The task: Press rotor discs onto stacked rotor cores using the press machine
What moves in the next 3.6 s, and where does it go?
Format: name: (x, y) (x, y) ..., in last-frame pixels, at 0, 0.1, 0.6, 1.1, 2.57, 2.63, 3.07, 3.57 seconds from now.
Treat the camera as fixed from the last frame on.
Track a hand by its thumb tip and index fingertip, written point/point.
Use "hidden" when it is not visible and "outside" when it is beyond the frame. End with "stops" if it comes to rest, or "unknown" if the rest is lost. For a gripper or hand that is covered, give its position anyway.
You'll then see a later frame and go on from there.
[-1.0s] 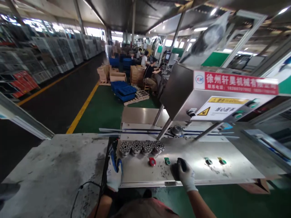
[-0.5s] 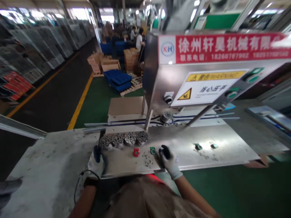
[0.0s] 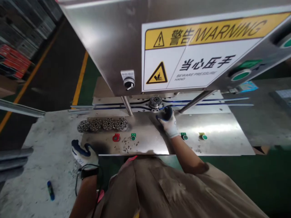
round steel rotor core: (156, 102) (156, 104) (142, 129) (105, 200) hidden hidden hidden hidden
round steel rotor core: (121, 124) (121, 124) (121, 124) (121, 124) (121, 124) (121, 124) (128, 133) (145, 144)
left hand: (88, 145)/(74, 140) (92, 147)/(78, 142) (122, 168)/(114, 147) outside/(83, 210) unknown
right hand: (156, 116)/(166, 107) (152, 110)/(162, 101) (134, 140)/(140, 121) outside/(90, 204) (131, 198)/(127, 185) (126, 180)/(123, 166) (119, 147)/(120, 131) (141, 155)/(140, 135)

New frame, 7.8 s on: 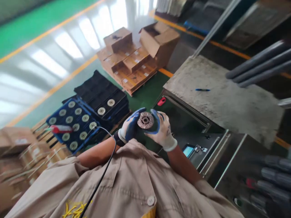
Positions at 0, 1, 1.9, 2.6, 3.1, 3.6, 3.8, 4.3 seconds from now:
round steel rotor core: (145, 120) (94, 104) hidden hidden hidden hidden hidden hidden
left hand: (138, 115)/(143, 110) (98, 103)/(91, 102) (168, 119)/(168, 113) outside outside (252, 200)/(261, 205) (255, 203)/(265, 212) (244, 203)/(251, 210)
right hand: (143, 131)/(150, 113) (145, 142)/(149, 144) (191, 168)/(196, 165) (286, 208)/outside outside outside outside outside

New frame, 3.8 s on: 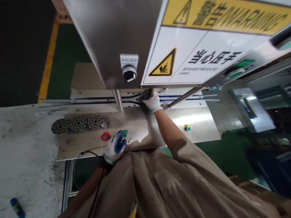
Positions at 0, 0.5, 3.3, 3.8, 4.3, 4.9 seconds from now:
round steel rotor core: (147, 95) (146, 98) (146, 98) (146, 98) (146, 98) (148, 101)
round steel rotor core: (96, 122) (96, 122) (90, 122) (102, 121) (112, 120) (112, 120)
round steel rotor core: (79, 124) (79, 124) (62, 129) (73, 131) (102, 129) (102, 129)
round steel rotor core: (61, 127) (61, 127) (41, 134) (57, 134) (86, 132) (86, 132)
round steel rotor core: hidden hidden hidden (42, 139) (69, 135) (69, 135)
left hand: (124, 140)/(122, 131) (129, 144)/(128, 135) (60, 136)/(40, 122) (72, 136)/(46, 121) (73, 145)/(58, 139) (119, 162)/(108, 150)
right hand: (141, 100)/(148, 89) (152, 121)/(160, 108) (81, 139)/(74, 123) (101, 137)/(98, 123) (144, 125)/(150, 116) (140, 105)/(150, 94)

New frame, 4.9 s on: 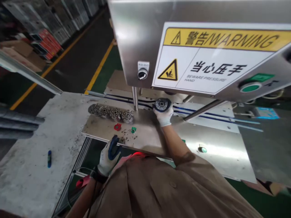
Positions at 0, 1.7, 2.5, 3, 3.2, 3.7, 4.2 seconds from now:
round steel rotor core: (162, 105) outside hidden hidden hidden hidden hidden
round steel rotor core: (127, 116) (127, 116) (127, 116) (127, 128) (136, 131) (165, 105) (163, 101)
left hand: (121, 147)/(116, 135) outside (100, 198)/(98, 192) (121, 143)/(116, 124) (125, 135)/(130, 122) (129, 135)/(128, 129) (131, 138)/(131, 129)
right hand: (153, 107)/(166, 99) (129, 203)/(131, 195) (126, 144)/(130, 129) (118, 139)/(126, 123) unknown

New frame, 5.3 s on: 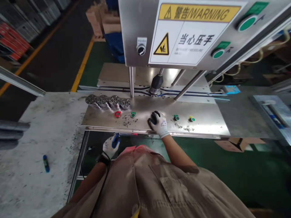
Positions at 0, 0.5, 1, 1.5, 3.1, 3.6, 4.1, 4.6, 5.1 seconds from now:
round steel rotor core: (155, 91) (155, 91) (155, 86) (127, 130) outside outside hidden hidden hidden
round steel rotor core: (125, 104) (125, 104) (125, 104) (125, 104) (125, 104) (125, 104) (125, 104) (124, 105) (142, 112)
left hand: (118, 141)/(118, 135) (103, 159)/(103, 159) (117, 151)/(117, 149) (131, 142)/(115, 131) outside (130, 197)/(122, 193) unknown
right hand: (149, 119)/(151, 113) (148, 119)/(152, 113) (149, 90)/(158, 83) (130, 141)/(125, 122) (144, 204)/(143, 194) (138, 174)/(132, 165) (119, 150)/(119, 145) (124, 110)/(127, 99) (141, 119)/(139, 106)

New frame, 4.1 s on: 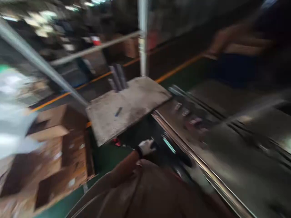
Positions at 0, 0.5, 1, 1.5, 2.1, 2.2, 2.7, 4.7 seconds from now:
round steel rotor core: (204, 124) (203, 124) (226, 148) (269, 144) (274, 144) (273, 143) (272, 142) hidden
right hand: (169, 150)/(169, 147) (200, 127)/(213, 121) (227, 153)/(237, 140) (261, 142)/(290, 140) (259, 139)/(287, 137) (258, 137)/(290, 138) (259, 141)/(288, 136) unknown

